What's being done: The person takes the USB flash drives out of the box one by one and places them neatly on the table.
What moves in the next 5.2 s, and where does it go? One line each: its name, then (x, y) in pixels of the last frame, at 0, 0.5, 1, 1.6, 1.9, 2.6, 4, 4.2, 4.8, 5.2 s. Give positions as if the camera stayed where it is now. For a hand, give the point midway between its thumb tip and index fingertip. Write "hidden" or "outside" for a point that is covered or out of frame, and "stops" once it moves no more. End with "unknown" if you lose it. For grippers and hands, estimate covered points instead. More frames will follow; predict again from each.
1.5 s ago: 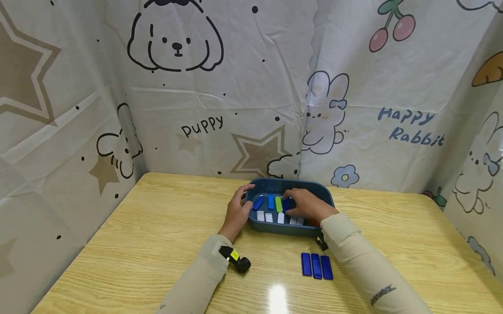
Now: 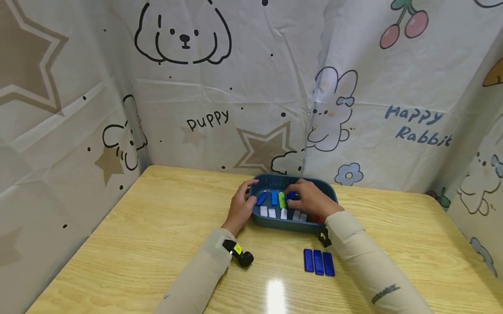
dark blue USB flash drive: (292, 197) (294, 198) (300, 215) (307, 236) (306, 244) (300, 251) (300, 255) stops
right hand: (280, 197) (283, 199) (289, 216) (297, 236) (295, 244) (290, 249) stops

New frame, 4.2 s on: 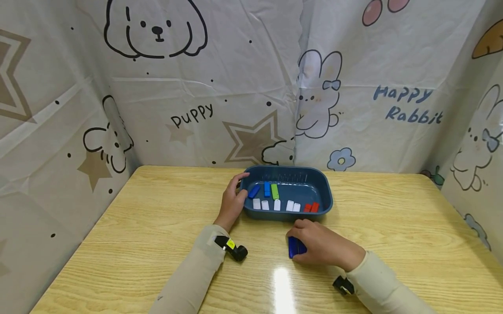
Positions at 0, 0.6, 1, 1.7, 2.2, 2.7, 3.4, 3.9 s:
right hand: (284, 245) (283, 245) (283, 245) (284, 245) (283, 243) (281, 243) (282, 243) (279, 223)

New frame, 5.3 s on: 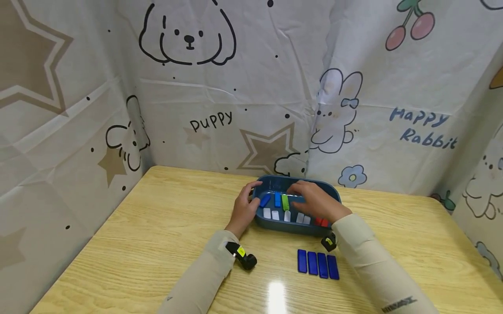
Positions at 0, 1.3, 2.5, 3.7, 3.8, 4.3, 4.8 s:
green USB flash drive: (285, 202) (286, 204) (290, 204) (291, 200) (291, 199) (292, 200) (300, 210)
right hand: (283, 199) (280, 204) (281, 203) (282, 200) (281, 199) (281, 201) (289, 210)

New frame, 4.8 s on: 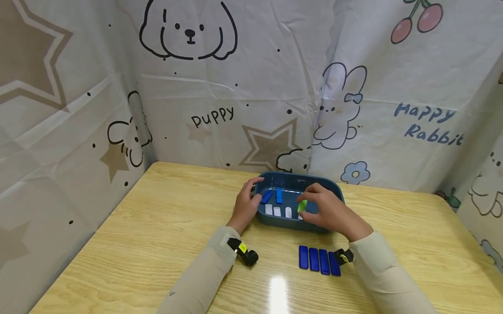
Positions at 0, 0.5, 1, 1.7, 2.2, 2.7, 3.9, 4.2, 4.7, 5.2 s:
green USB flash drive: (302, 207) (305, 217) (298, 239) (295, 252) stops
right hand: (291, 207) (295, 218) (290, 240) (287, 253) stops

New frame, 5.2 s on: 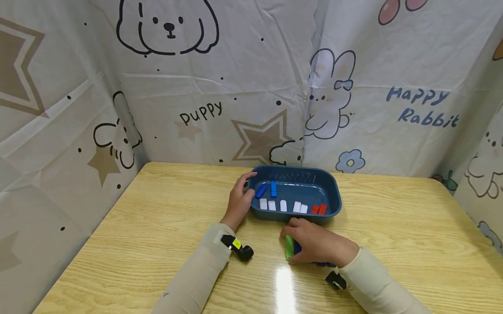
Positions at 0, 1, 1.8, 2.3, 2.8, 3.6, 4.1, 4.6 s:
right hand: (280, 248) (278, 233) (278, 210) (275, 197) (270, 187) (267, 187) (267, 192) (268, 194)

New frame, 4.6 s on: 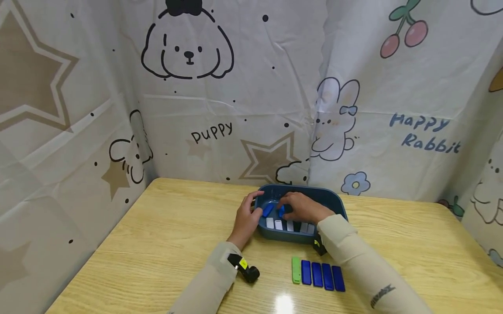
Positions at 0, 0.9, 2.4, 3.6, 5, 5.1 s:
light blue USB flash drive: (281, 211) (283, 211) (286, 215) (290, 253) (287, 265) (287, 265)
right hand: (274, 211) (274, 210) (278, 216) (281, 253) (277, 263) (277, 263)

